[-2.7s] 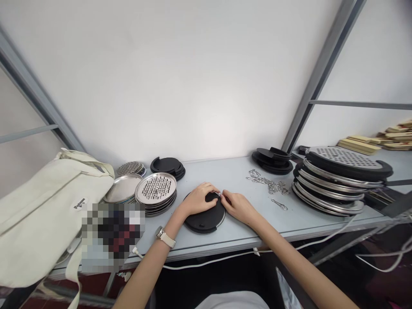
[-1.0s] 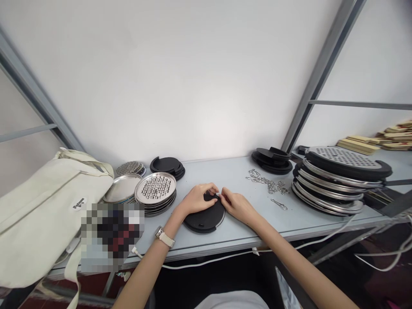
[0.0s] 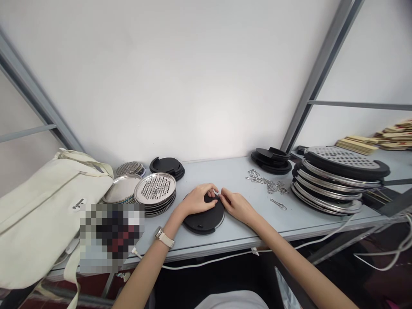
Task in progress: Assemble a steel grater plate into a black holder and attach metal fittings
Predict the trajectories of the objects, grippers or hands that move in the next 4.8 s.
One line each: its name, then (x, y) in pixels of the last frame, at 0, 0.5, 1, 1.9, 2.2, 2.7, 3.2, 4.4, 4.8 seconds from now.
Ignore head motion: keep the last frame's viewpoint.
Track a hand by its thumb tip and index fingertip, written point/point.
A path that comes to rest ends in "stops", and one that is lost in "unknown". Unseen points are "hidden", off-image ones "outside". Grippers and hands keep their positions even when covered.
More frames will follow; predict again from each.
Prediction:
right hand: (222, 196)/(223, 201) (221, 196)/(222, 201) (221, 196)/(220, 200) (222, 198)/(221, 202) (222, 197)/(222, 202) (222, 199)/(223, 204) (222, 200)/(224, 207) (223, 203)/(230, 210) (223, 202)/(228, 209)

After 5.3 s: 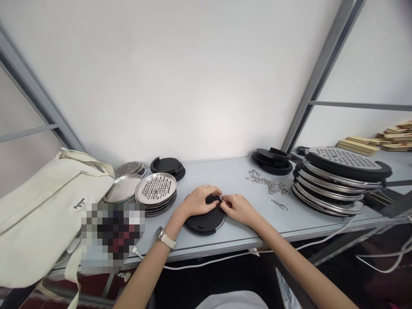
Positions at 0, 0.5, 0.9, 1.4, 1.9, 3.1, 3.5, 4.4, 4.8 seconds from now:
right hand: (223, 203)/(228, 210) (223, 198)/(223, 204) (223, 197)/(222, 201) stops

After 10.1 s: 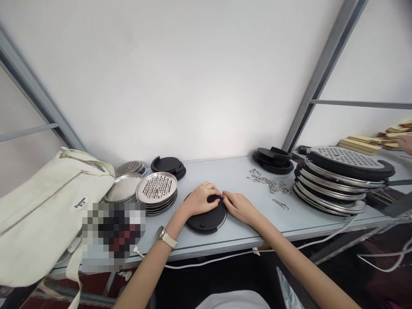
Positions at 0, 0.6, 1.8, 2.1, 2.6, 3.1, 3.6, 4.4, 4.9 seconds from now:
right hand: (224, 196)/(224, 203) (223, 196)/(224, 202) (223, 195)/(221, 198) (222, 196)/(219, 196) (223, 197)/(222, 200) stops

